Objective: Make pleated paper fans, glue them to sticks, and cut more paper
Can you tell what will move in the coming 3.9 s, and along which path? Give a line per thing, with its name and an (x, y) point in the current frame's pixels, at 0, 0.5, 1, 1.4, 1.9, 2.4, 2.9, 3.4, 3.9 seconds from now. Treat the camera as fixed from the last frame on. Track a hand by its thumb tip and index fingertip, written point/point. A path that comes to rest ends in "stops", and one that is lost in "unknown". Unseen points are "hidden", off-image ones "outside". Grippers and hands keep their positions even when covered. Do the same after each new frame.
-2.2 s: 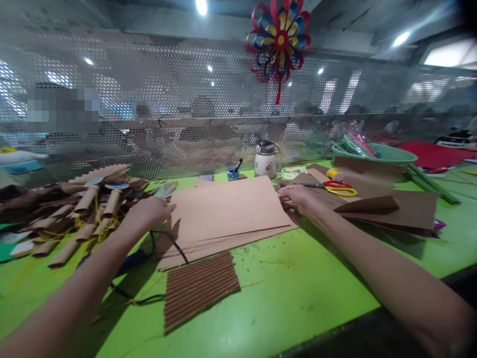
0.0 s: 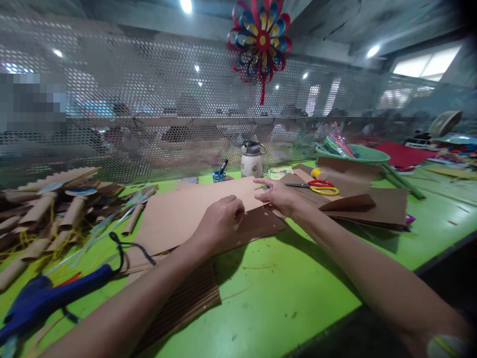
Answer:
large tan paper sheet: (200, 210) (197, 205) (199, 202) (214, 190) (212, 191) (199, 176) (198, 189) (198, 167) (190, 165)
left hand: (236, 214)/(242, 218) (238, 217)/(239, 218) (232, 222)/(235, 220) (192, 197)/(196, 201) (209, 202)/(210, 211) (223, 209)/(226, 210) (174, 241)/(163, 248) (199, 215)/(198, 208) (215, 195)/(208, 191)
right hand: (256, 198)/(252, 181) (256, 197)/(251, 185) (257, 196)/(252, 185) (264, 185)/(260, 179) (266, 175)/(262, 153) (247, 152)/(248, 158) (248, 166)/(251, 172) (255, 157)/(256, 162) (248, 143)/(249, 150)

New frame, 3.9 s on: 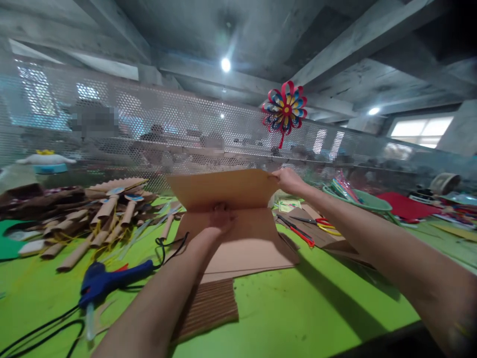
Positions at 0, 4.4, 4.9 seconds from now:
brown paper fan with rolled handle: (168, 225) hidden (94, 200)

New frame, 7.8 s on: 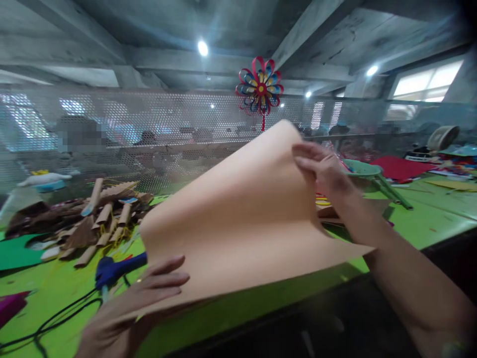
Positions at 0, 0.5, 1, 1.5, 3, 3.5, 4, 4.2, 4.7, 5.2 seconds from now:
large tan paper sheet: (238, 224) (254, 239) (250, 234) (258, 233) (275, 220) (261, 255) (255, 250) (259, 248) (260, 245) (259, 241)
brown pleated paper piece: (193, 294) (193, 294) (193, 294) (193, 294) (80, 330) (122, 319) stops
left hand: (169, 296)/(182, 286) (208, 284)/(220, 276) (199, 268)/(199, 267) (195, 255)/(194, 258) (149, 308)/(173, 300) (167, 316)/(181, 269) (198, 307)/(197, 291) (208, 273)/(203, 274) (210, 268)/(204, 266) (251, 287)/(253, 264)
right hand: (294, 163)/(294, 151) (283, 210)/(281, 206) unknown

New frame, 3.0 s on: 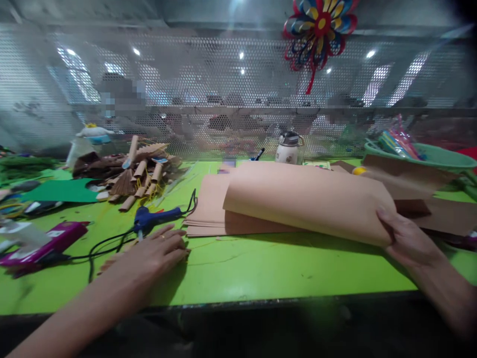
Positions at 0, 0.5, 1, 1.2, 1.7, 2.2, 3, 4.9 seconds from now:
large tan paper sheet: (306, 202) (285, 235) (284, 230) (287, 228) (286, 225) (285, 220) (278, 220) (287, 224)
brown pleated paper piece: (119, 263) (153, 261) stops
left hand: (175, 259)/(196, 257) (190, 270)/(204, 232) (219, 272)/(219, 256) (230, 241)/(224, 240) (232, 236)/(225, 232) (275, 266)/(280, 243) (286, 277)/(285, 244) (291, 279)/(286, 249)
right hand: (373, 208)/(363, 204) (365, 222)/(358, 223) (379, 238)/(380, 247) (376, 233)/(379, 245) (368, 233)/(371, 228) (365, 234)/(365, 229) (370, 239)/(367, 236) (376, 244)/(373, 241)

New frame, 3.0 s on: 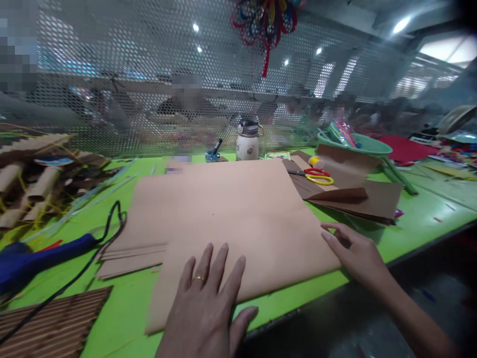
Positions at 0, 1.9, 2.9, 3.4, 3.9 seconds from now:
large tan paper sheet: (238, 229) (249, 230) (236, 219) (239, 219) (242, 236)
left hand: (246, 303)/(244, 261) (250, 308)/(245, 267) (238, 278)/(245, 247) (190, 268)/(180, 239) (167, 287)/(154, 254)
right hand: (326, 234)/(323, 229) (331, 237)/(328, 232) (324, 222)/(316, 221) (327, 223)/(319, 222) (332, 232)/(324, 231)

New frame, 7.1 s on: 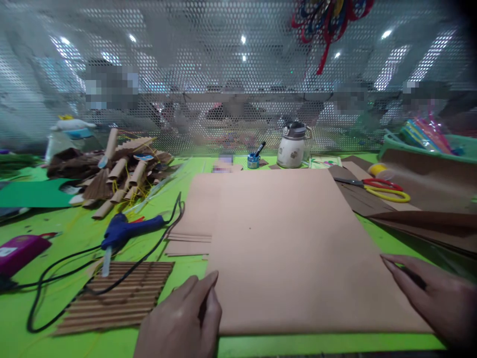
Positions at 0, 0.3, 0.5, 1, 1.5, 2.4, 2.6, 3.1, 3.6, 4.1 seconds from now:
large tan paper sheet: (287, 239) (286, 240) (288, 240) (279, 238) (270, 230) (268, 227) (269, 230) (271, 233) (270, 229) (268, 228)
left hand: (211, 296)/(215, 276) (222, 293)/(216, 286) (225, 292)/(221, 287) (242, 304)/(227, 300) (300, 302)/(302, 274) (306, 313)/(308, 270) (308, 315)/(308, 271) (314, 321)/(308, 271) (312, 317)/(308, 271) (311, 317)/(309, 271)

